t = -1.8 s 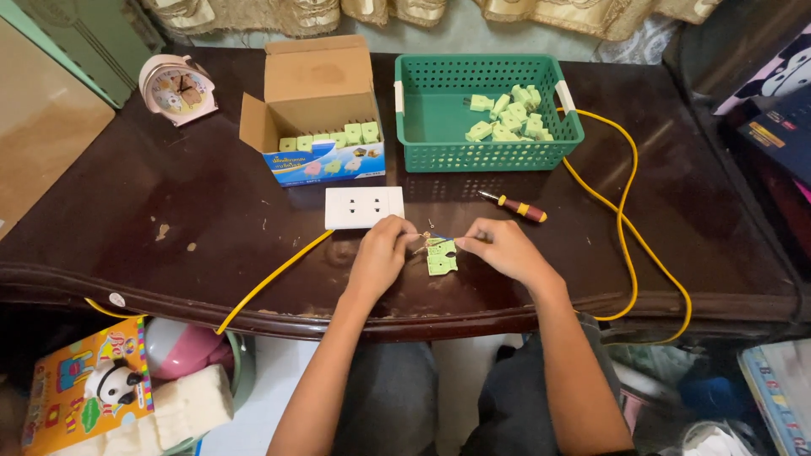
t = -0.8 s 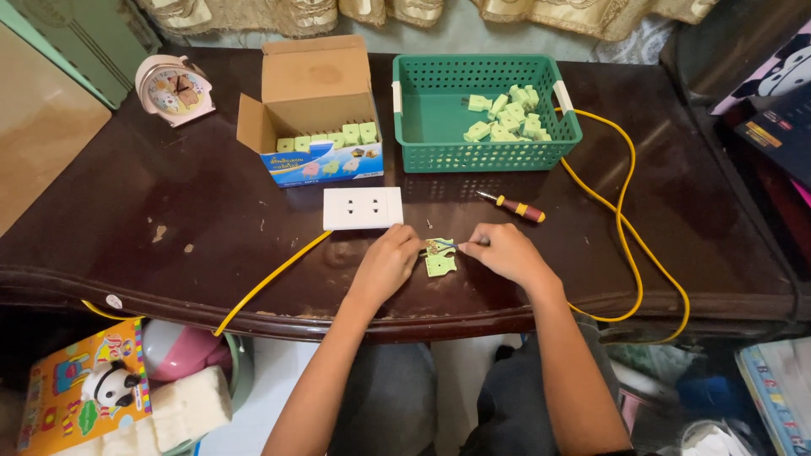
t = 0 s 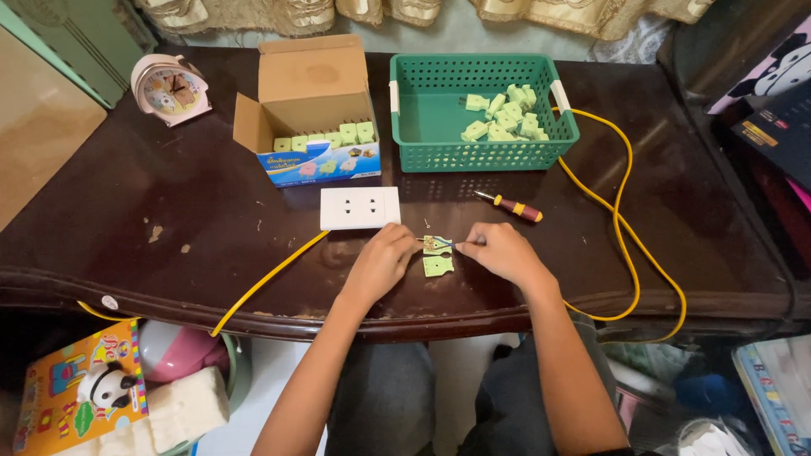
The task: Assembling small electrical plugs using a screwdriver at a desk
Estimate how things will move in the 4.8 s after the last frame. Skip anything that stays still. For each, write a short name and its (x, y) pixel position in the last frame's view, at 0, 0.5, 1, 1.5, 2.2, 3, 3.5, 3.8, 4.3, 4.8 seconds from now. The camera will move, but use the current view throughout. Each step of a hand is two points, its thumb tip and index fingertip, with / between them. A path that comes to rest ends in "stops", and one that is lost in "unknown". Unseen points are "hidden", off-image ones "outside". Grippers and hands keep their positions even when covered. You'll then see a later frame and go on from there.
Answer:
light green two-pin plug body: (437, 244) (437, 244) (437, 245) (439, 247) (444, 247) (458, 219) (430, 224) (431, 221) (433, 214) (417, 202)
light green plug cover: (437, 266) (437, 266) (436, 272) (441, 244) (444, 246) (458, 218) hidden hidden hidden hidden
left hand: (415, 247)/(415, 256) (437, 283)/(429, 267) (435, 285)/(433, 267) (435, 250)/(434, 242) (435, 251)/(436, 245) (430, 247)/(427, 246) (433, 235)/(429, 237) (435, 229)/(428, 224) (439, 235)/(436, 215) (430, 221)/(414, 202)
right hand: (461, 250)/(469, 253) (460, 250)/(467, 249) (462, 250)/(468, 251) (462, 251)/(468, 253) (445, 259)/(443, 238) (456, 231)/(465, 225) (439, 235)/(430, 235) (437, 233)/(426, 231) (439, 223)/(429, 219) (424, 240)/(418, 197)

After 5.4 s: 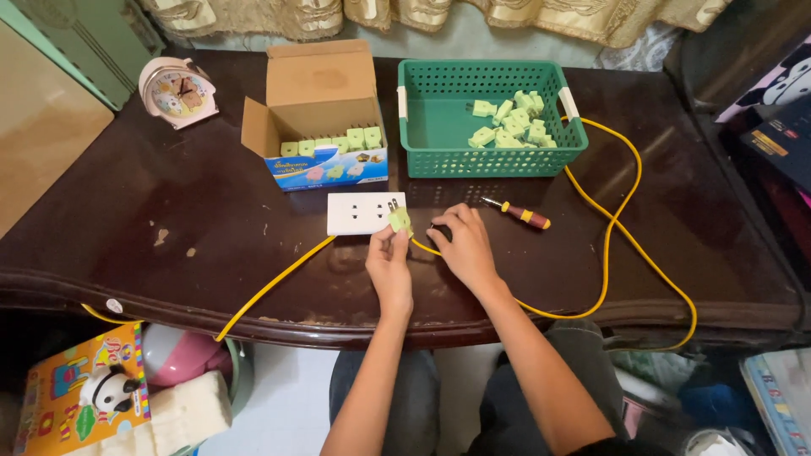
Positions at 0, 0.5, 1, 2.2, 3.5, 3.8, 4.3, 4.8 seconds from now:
light green two-pin plug body: (399, 219) (408, 219) (437, 214) (444, 205) (449, 210) stops
maroon and yellow screwdriver: (518, 213) (518, 213) (518, 213) (490, 215) (486, 231) stops
small metal screw: (431, 227) (427, 215) (443, 210) hidden hidden hidden hidden hidden
left hand: (402, 232)/(398, 222) (409, 231)/(408, 222) (435, 221)/(441, 213) (442, 211)/(443, 205) (444, 222)/(444, 213) stops
right hand: (430, 231)/(434, 222) (431, 218)/(429, 217) (447, 212)/(444, 211) (475, 210)/(480, 202) (475, 229)/(473, 227) (469, 225)/(472, 214) (475, 231)/(477, 229) (465, 233)/(479, 212)

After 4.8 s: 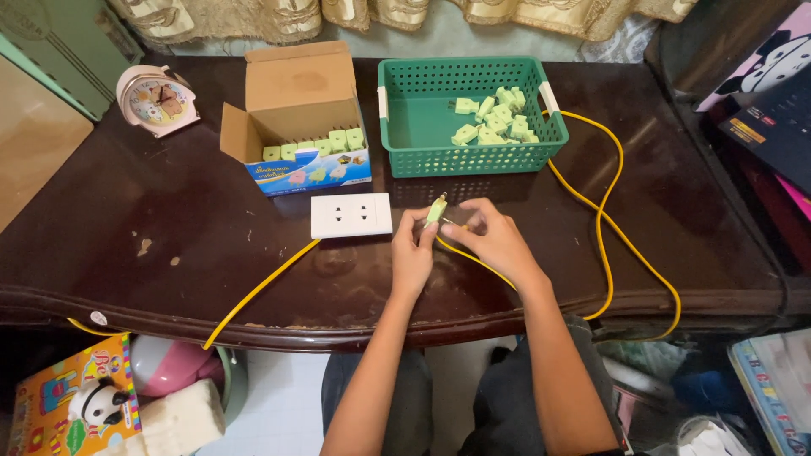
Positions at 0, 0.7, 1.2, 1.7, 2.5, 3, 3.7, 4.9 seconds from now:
right hand: (449, 231)/(462, 209) (458, 218)/(467, 246) (451, 246)/(469, 233) (462, 215)/(464, 242) (458, 219)/(464, 248) (452, 236)/(464, 232) (456, 216)/(461, 248) (455, 212)/(461, 248)

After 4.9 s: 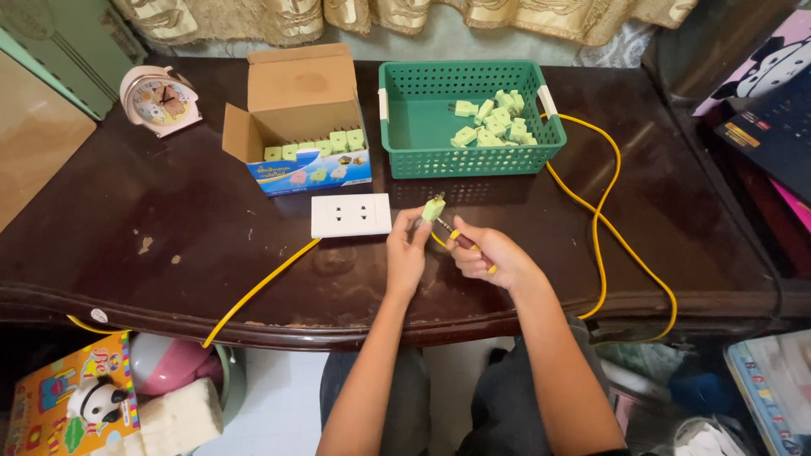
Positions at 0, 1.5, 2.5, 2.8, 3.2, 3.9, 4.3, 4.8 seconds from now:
light green two-pin plug body: (433, 209) (381, 223) (362, 201) stops
yellow power cable: (594, 220) (577, 210) (534, 214) stops
left hand: (428, 221)/(430, 210) (389, 236)/(372, 213) (369, 232)/(313, 197) (366, 231)/(313, 197) stops
right hand: (453, 212)/(459, 248) (396, 225)/(384, 216) (349, 207)/(363, 196) (349, 209)/(363, 192) (350, 215)/(364, 194) stops

